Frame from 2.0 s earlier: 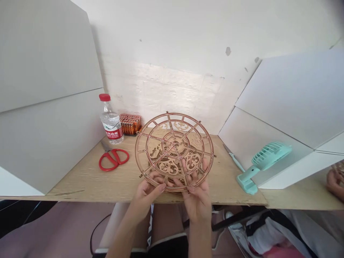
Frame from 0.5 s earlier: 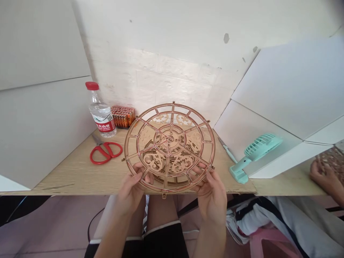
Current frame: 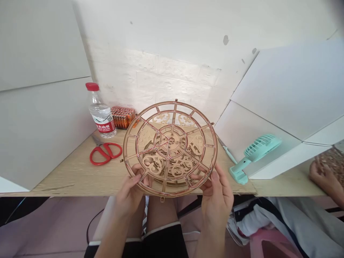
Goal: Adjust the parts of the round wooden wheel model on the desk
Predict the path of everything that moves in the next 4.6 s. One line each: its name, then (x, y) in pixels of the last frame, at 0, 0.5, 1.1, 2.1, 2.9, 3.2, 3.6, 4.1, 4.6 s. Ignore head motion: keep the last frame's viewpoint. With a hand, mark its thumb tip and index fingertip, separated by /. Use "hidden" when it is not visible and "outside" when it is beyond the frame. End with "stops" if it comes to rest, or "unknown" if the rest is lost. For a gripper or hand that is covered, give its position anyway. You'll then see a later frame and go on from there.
round bronze-colored spoked wheel frame: (170, 142) (171, 149) (169, 152) (161, 138) (161, 138) (162, 138) (166, 140) (167, 140) (174, 145)
left hand: (140, 175)/(146, 169) (127, 168)/(135, 165) (132, 169)/(138, 163) (146, 177)/(145, 166) unknown
right hand: (215, 174)/(214, 163) (218, 178)/(212, 175) (218, 176)/(209, 178) (176, 175)/(189, 161) (188, 176)/(188, 167) (190, 175)/(190, 168) (192, 175)/(193, 171) (193, 176)/(194, 173) (201, 176)/(210, 174)

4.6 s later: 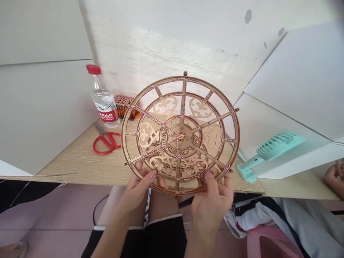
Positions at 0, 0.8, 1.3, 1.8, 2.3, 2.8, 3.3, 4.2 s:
round bronze-colored spoked wheel frame: (181, 137) (184, 144) (184, 147) (183, 154) (189, 158) (192, 160) (193, 163) (190, 161)
left hand: (157, 172)/(158, 177) (157, 172)/(156, 156) (152, 175)/(153, 181) (153, 177)/(151, 184) (156, 184)/(161, 178) (161, 186)/(159, 191) (163, 187)/(157, 197) (162, 185)/(166, 173)
right hand: (209, 171)/(219, 170) (224, 173)/(242, 171) (229, 175)/(235, 169) (234, 182)/(241, 174) (237, 182)/(254, 165) (227, 176)/(241, 160) (228, 177)/(239, 162) (222, 175)/(230, 162)

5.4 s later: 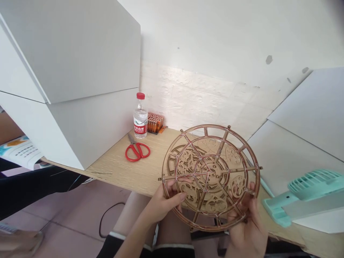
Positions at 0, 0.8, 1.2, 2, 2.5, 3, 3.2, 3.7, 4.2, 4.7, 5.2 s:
left hand: (188, 195)/(190, 184) (187, 192)/(189, 180) (186, 191)/(188, 181) (187, 191)/(189, 182) (188, 193)/(191, 180) (178, 182)/(181, 171) (175, 180)/(178, 165) (171, 176)/(174, 164) (172, 173)/(170, 164) stops
right hand: (251, 198)/(252, 186) (247, 200)/(249, 185) (239, 198)/(239, 183) (237, 199)/(239, 185) (238, 194)/(233, 183) (239, 194)/(234, 183) (242, 195)/(237, 184) (244, 195)/(239, 183) (261, 203)/(238, 182) (261, 200)/(237, 181) (246, 194)/(236, 183)

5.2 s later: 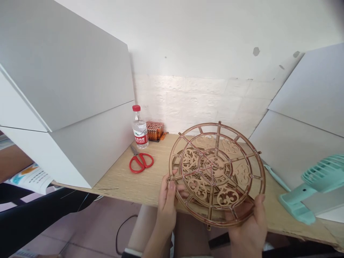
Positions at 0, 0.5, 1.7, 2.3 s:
round bronze-colored spoked wheel frame: (215, 168) (222, 177) (212, 196) (209, 197)
left hand: (174, 181)/(174, 173) (172, 189)/(178, 182) (166, 182)/(165, 192) (161, 184)/(159, 197)
right hand: (257, 193)/(246, 182) (261, 199)/(253, 186) unknown

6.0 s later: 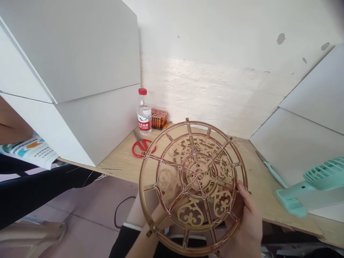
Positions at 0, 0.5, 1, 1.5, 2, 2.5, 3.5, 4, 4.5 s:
round bronze-colored spoked wheel frame: (199, 176) (193, 177) (208, 167) (227, 157) (223, 155) (196, 159) (197, 171) (198, 178) (214, 169)
right hand: (236, 185)/(231, 177) (236, 184)/(227, 175) (250, 187)/(244, 176) (267, 192)/(263, 179) (267, 196)/(255, 177) (243, 188)/(235, 180) unknown

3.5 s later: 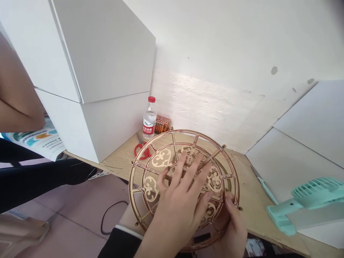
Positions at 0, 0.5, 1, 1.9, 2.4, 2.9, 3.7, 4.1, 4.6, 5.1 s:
round bronze-colored spoked wheel frame: (195, 178) (195, 184) (211, 177) (211, 167) (211, 167) (210, 166) (205, 167) (201, 166) (205, 167) (206, 167)
left hand: (207, 191)/(211, 166) (177, 186)/(181, 159) (159, 184)/(175, 164) (173, 178)/(185, 166) (175, 178)/(186, 166) (179, 178)/(188, 165) (185, 183)/(196, 168) (192, 185)/(201, 170) (184, 179)/(193, 166) (191, 183)/(200, 176)

